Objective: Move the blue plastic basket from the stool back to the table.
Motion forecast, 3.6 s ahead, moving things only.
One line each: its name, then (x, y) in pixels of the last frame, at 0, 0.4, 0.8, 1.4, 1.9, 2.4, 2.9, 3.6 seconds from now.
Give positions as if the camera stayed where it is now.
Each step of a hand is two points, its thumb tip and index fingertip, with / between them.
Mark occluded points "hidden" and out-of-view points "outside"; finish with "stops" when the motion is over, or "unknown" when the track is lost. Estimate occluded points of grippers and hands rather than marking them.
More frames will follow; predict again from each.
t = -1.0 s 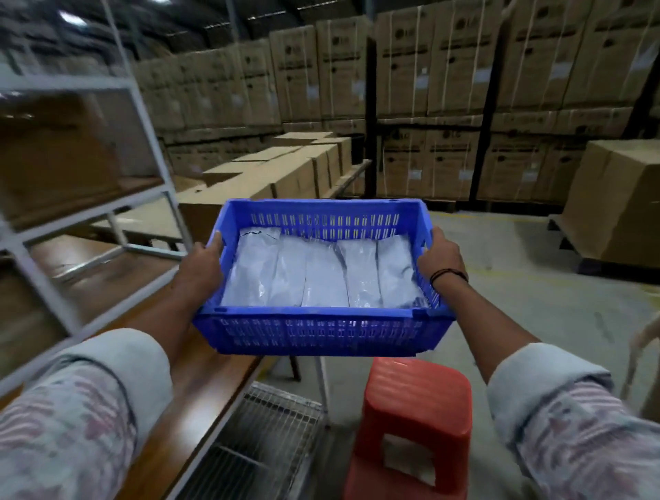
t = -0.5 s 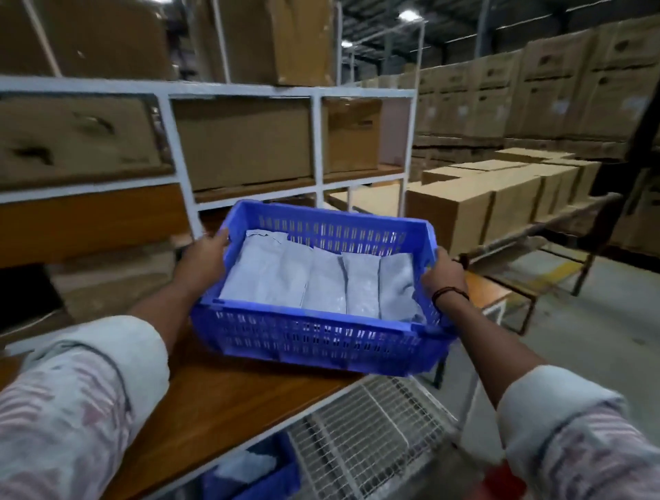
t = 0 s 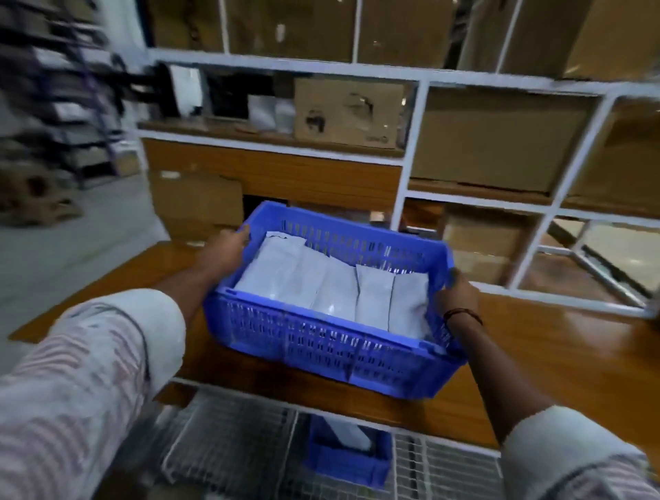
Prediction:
blue plastic basket with white packets: (332, 299) (246, 289) (190, 265) (190, 252) (186, 252) (180, 250) (181, 250) (173, 247)
left hand: (234, 250)/(242, 236) (147, 246)/(149, 242) (102, 235)/(113, 215) (123, 223)/(130, 205) (118, 223)/(125, 204) (111, 223)/(122, 203) (112, 223)/(120, 202) (128, 211)/(124, 200)
right hand: (440, 285)/(442, 280) (338, 264)/(342, 257) (266, 244)/(277, 236) (258, 233)/(262, 232) (253, 233)/(259, 231) (246, 233)/(260, 223) (246, 233)/(259, 226) (242, 228)/(252, 225)

